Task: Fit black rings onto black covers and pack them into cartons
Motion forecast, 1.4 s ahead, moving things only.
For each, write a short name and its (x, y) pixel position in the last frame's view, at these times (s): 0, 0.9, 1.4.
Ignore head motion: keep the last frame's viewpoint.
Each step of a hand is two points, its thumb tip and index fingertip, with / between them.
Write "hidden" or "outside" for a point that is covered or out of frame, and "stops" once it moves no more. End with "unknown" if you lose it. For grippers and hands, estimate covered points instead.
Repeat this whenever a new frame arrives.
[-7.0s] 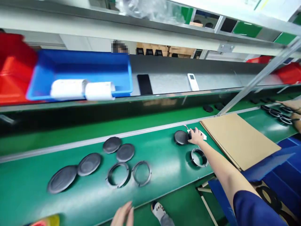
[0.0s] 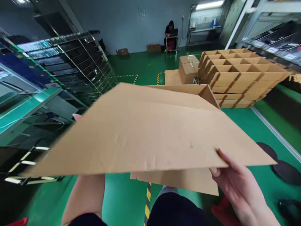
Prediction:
flat cardboard sheet: (150, 132) (171, 114) (173, 128)
left hand: (94, 122)/(109, 117) (143, 112)/(142, 111) (169, 136)/(168, 126)
right hand: (219, 154)/(216, 145) (178, 119)/(179, 118) (174, 133)/(171, 139)

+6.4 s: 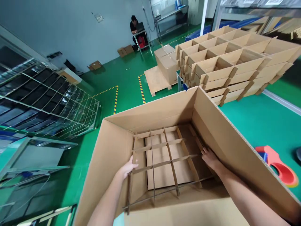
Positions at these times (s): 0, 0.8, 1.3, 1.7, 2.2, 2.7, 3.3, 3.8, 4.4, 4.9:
cardboard divider grid: (167, 164) (171, 155) (187, 159) stops
left hand: (139, 165)/(135, 155) (167, 171)/(166, 160) (179, 160)/(179, 158) outside outside unknown
right hand: (205, 157)/(202, 159) (192, 177)/(188, 175) outside outside unknown

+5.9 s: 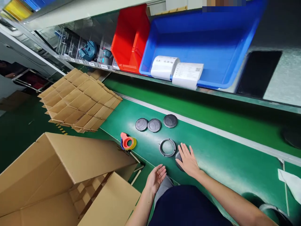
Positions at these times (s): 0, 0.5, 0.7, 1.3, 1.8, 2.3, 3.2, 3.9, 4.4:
round black cover: (170, 121) (166, 122) (165, 138) (171, 172) (173, 181) (170, 180) (161, 146) stops
round black cover: (154, 125) (154, 125) (154, 125) (154, 125) (154, 125) (154, 125) (154, 125) (156, 143) (176, 171)
left hand: (160, 167)/(162, 166) (156, 148)/(156, 145) (163, 151)/(157, 134) (157, 170)/(165, 153) (157, 178)/(169, 160) (162, 169)/(175, 169) (148, 159)/(151, 159) (147, 141)/(153, 134) (161, 163)/(175, 154)
right hand: (177, 157)/(177, 145) (168, 122)/(173, 127) (171, 140)/(171, 144) (178, 167)/(169, 163) (186, 177)/(174, 172) (171, 199)/(164, 168) (156, 140)/(157, 131) (161, 145)/(158, 152) (183, 171)/(174, 166)

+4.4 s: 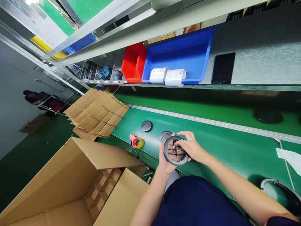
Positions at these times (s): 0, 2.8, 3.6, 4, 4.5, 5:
round black cover: hidden (108, 209) (89, 200) (94, 199) (86, 199) (67, 199)
round black cover: (176, 151) (140, 191) (100, 186) (101, 186) (101, 181) (101, 181)
black plastic ring: hidden (112, 210) (93, 199) hidden hidden hidden
black plastic ring: (281, 196) (118, 209) (89, 192) hidden hidden hidden
left hand: (162, 141)/(174, 137) outside/(109, 193) (96, 200)/(88, 195) (99, 194)/(95, 194) unknown
right hand: (179, 143)/(173, 145) (143, 203)/(130, 181) (102, 192)/(97, 184) (103, 189)/(101, 184) (103, 200)/(108, 200) (161, 142)/(165, 148)

